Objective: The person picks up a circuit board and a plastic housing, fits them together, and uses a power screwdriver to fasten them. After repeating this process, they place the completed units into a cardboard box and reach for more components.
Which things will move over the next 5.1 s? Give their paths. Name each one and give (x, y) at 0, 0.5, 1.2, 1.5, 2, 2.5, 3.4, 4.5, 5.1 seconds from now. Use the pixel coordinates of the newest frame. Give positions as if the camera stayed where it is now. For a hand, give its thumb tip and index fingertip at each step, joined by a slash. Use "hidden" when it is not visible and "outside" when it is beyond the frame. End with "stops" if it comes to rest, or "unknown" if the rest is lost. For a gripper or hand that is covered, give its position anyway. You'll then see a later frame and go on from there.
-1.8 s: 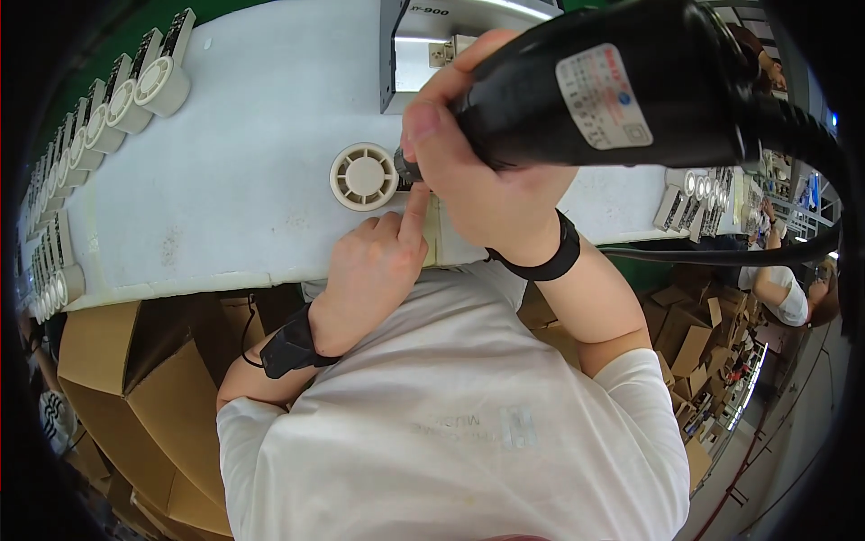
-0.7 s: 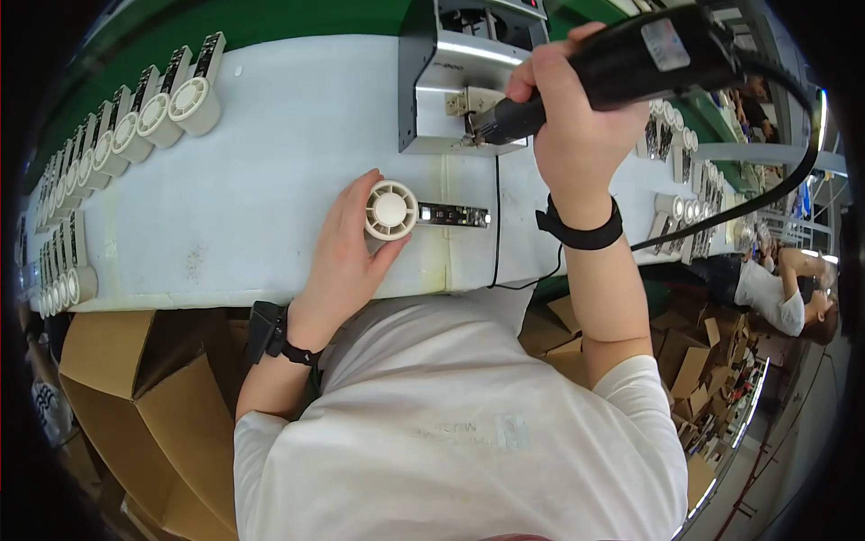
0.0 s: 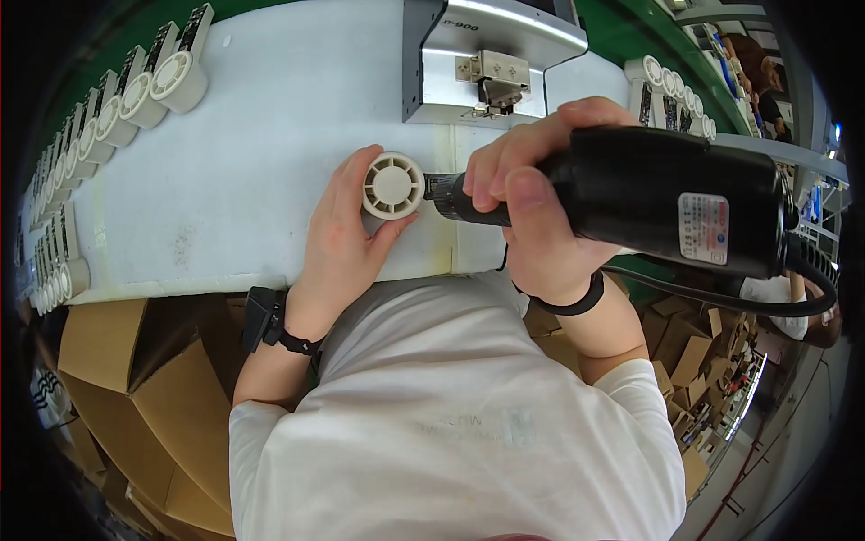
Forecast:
black power screwdriver: (629, 196) (599, 198) (690, 106) (659, 65) (654, 205) (650, 212) (689, 235) (678, 234) (678, 234)
white fan housing with circuit board: (392, 186) (391, 187) (395, 189) (401, 196) (403, 195) (404, 195) (215, 242) (82, 280) (82, 280)
silver screw feeder machine: (487, 54) (487, 54) (487, 54) (487, 54) (487, 54) (487, 54) (487, 54) (487, 54) (494, 27)
right hand: (496, 182)/(557, 93) (471, 184)/(520, 124) (656, 63)/(692, 36) (599, 32)/(633, 3) (625, 177)/(663, 140) (613, 189)/(648, 152) (699, 220)/(697, 185) (593, 197)/(572, 228) (555, 20)/(479, 19)

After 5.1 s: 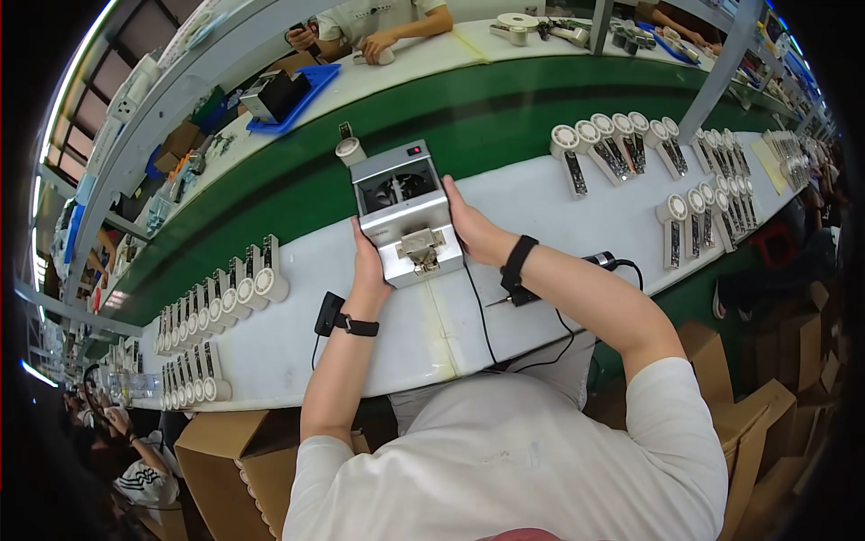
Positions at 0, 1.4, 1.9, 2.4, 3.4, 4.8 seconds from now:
black power screwdriver: (574, 270) (639, 302) (721, 376) (714, 363) (463, 169) (587, 239)
silver screw feeder machine: (407, 214) (462, 198) stops
white fan housing with circuit board: (673, 210) (673, 210) (672, 205) (598, 268) (427, 310) (411, 311)
left hand: (352, 216)/(390, 208) (566, 325)/(580, 294) (659, 210)/(681, 200) (588, 285)/(598, 248) (440, 329)/(414, 292) (441, 220)/(419, 157)
right hand: (443, 179)/(415, 202) (584, 301)/(572, 293) (671, 358)/(685, 346) (704, 349)/(716, 325) (467, 172)/(479, 150) (590, 228)/(605, 202)

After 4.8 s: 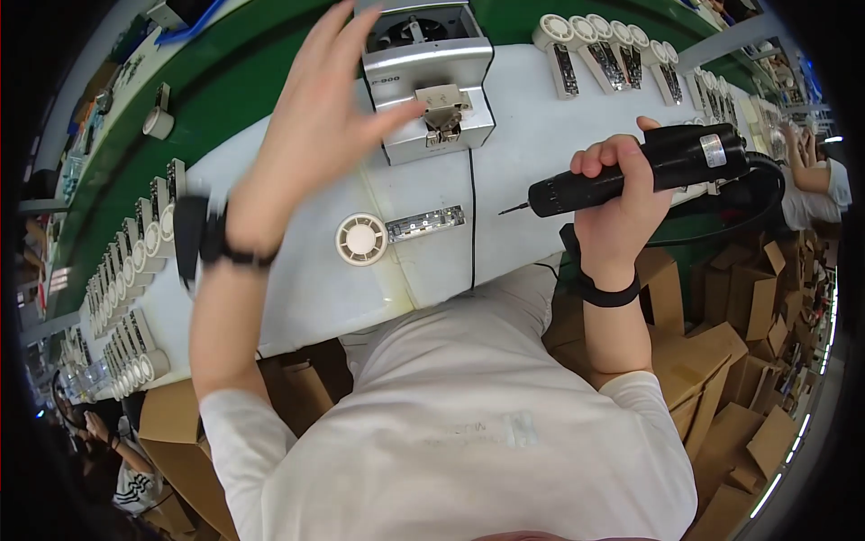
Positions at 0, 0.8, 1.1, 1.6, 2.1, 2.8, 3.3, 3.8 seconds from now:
black power screwdriver: (642, 168) (589, 186) (576, 182) (570, 205) (599, 141) (514, 191) (582, 168) (637, 164)
silver screw feeder machine: (427, 78) (427, 78) (427, 78) (427, 78) (427, 78) (406, 70) (439, 80) (434, 110)
left hand: (404, 108)/(378, 20) (396, 245)/(393, 228) (401, 247)/(399, 232) (401, 244)/(400, 235) (390, 217)/(383, 184) (362, 79)/(352, 12) (400, 92)/(387, 10) (382, 152)/(337, 70)
right hand: (623, 147)/(637, 118) (529, 171)/(561, 130) (516, 165)/(551, 127) (497, 189)/(527, 160) (558, 131)/(560, 90) (500, 183)/(479, 175) (570, 155)/(560, 153) (608, 158)/(605, 140)

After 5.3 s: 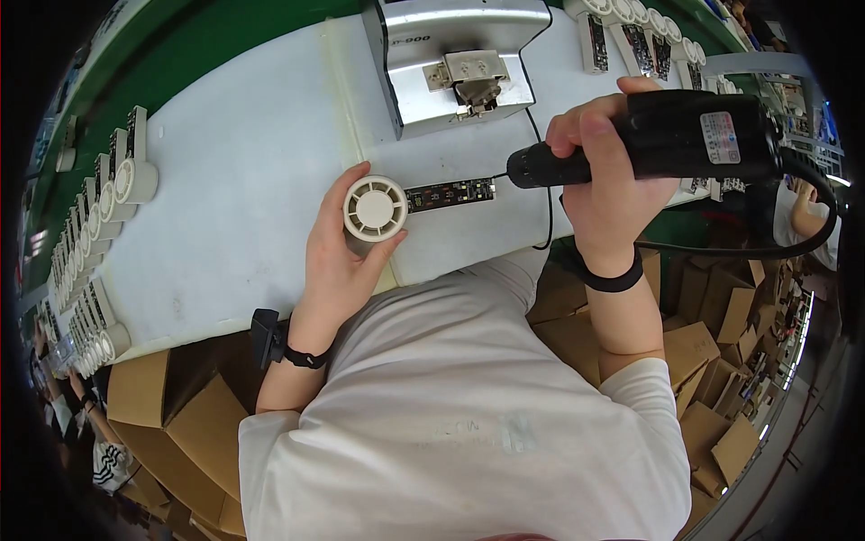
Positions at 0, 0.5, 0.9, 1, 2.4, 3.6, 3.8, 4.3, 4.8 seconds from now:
black power screwdriver: (649, 141) (631, 143) (633, 107) (651, 100) (561, 92) (624, 25) (635, 84) (565, 203) (544, 206)
right hand: (584, 115)/(614, 79) (551, 122)/(584, 96) (546, 95)/(578, 39) (567, 66)/(607, 12) (432, 116)/(451, 56) (542, 0)/outside (537, 59)/(578, 6) (449, 196)/(504, 92) (431, 196)/(472, 130)

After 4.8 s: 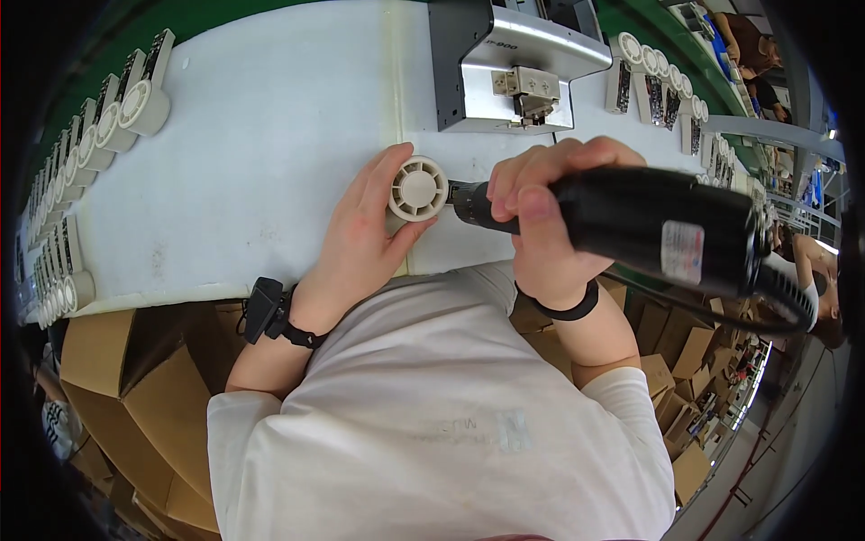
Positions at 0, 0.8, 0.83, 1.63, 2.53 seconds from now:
black power screwdriver: (615, 219) (672, 227) (673, 219) (623, 220) (626, 211)
white fan housing with circuit board: (416, 188) (232, 233) (196, 243) hidden hidden
left hand: (426, 216)/(412, 149) (283, 238)/(229, 205) (232, 243)/(182, 226) (84, 269)/(69, 294) (598, 44)/(616, 31)
right hand: (514, 190)/(571, 145) (681, 211)/(686, 171) (688, 204)/(689, 170) (641, 211)/(635, 202) (637, 201)/(631, 190)

